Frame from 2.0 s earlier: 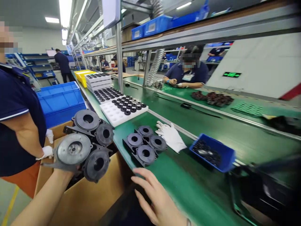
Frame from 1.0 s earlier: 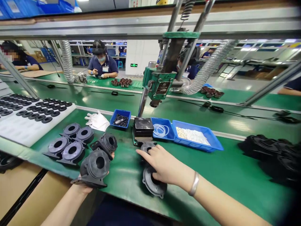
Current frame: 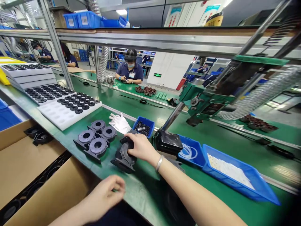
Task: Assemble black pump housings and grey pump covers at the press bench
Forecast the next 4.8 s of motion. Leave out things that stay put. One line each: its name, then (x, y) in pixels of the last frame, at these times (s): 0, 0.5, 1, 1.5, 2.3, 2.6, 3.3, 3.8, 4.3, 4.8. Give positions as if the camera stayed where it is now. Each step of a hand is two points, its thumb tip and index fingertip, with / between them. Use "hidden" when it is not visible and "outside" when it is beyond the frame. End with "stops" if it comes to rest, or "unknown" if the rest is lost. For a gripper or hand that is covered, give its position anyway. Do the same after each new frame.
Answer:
pair of black pump housings with grey covers: (126, 154) (113, 148) (113, 143) (114, 144) stops
pair of black pump housings with grey covers: (174, 169) (174, 169) (174, 169) (174, 169) (176, 193) (173, 193) (135, 169) (138, 165) (132, 153) (132, 154)
left hand: (124, 189)/(126, 184) (96, 164)/(104, 135) (97, 148)/(102, 126) (98, 138)/(100, 126) (101, 150)/(106, 132) (137, 200)/(151, 183) (132, 198)/(137, 170) (139, 192)/(141, 167) (137, 176)/(135, 156) (135, 178)/(131, 159)
right hand: (129, 150)/(125, 136) (114, 149)/(114, 133) (112, 146)/(111, 131) (113, 145)/(116, 133) (171, 173)/(163, 156) (178, 198)/(165, 170) (151, 176)/(138, 176) (145, 163)/(140, 151) (134, 146)/(127, 140) (135, 146)/(128, 144)

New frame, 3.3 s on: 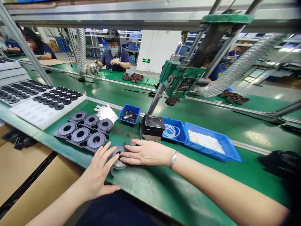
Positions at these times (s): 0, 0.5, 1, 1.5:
pair of black pump housings with grey covers: (122, 156) (126, 151) (120, 141) (120, 142)
left hand: (118, 181)/(120, 156) (125, 174)/(126, 152) (123, 161)/(120, 143) (121, 164)/(116, 147)
right hand: (134, 159)/(121, 161) (130, 148)/(125, 138) (119, 134)/(112, 130) (119, 134)/(113, 133)

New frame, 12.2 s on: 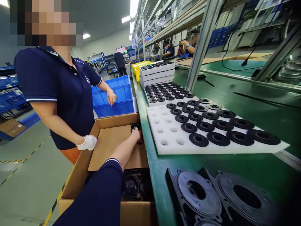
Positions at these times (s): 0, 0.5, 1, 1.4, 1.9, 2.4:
pair of black pump housings with grey covers: (136, 131) (124, 149) outside hidden hidden hidden
left hand: (143, 135)/(140, 131) (129, 147)/(129, 146) outside unknown

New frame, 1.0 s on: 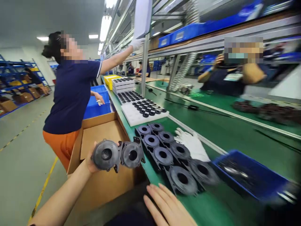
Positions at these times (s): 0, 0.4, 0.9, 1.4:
pair of black pump housings with grey covers: (118, 155) outside outside (221, 218)
left hand: (98, 142)/(115, 146) (169, 209)/outside outside/(207, 224) (181, 219)/(188, 183)
right hand: (162, 216)/(147, 199) outside outside (216, 217)/(237, 218)

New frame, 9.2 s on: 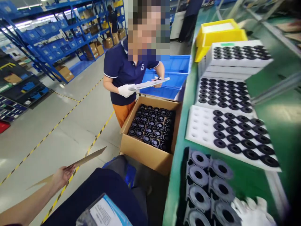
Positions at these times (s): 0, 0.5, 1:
brown cardboard divider sheet: (75, 165) (73, 132) (60, 134)
left hand: (67, 167)/(72, 164) (74, 136)/(76, 136) (65, 138)/(68, 141)

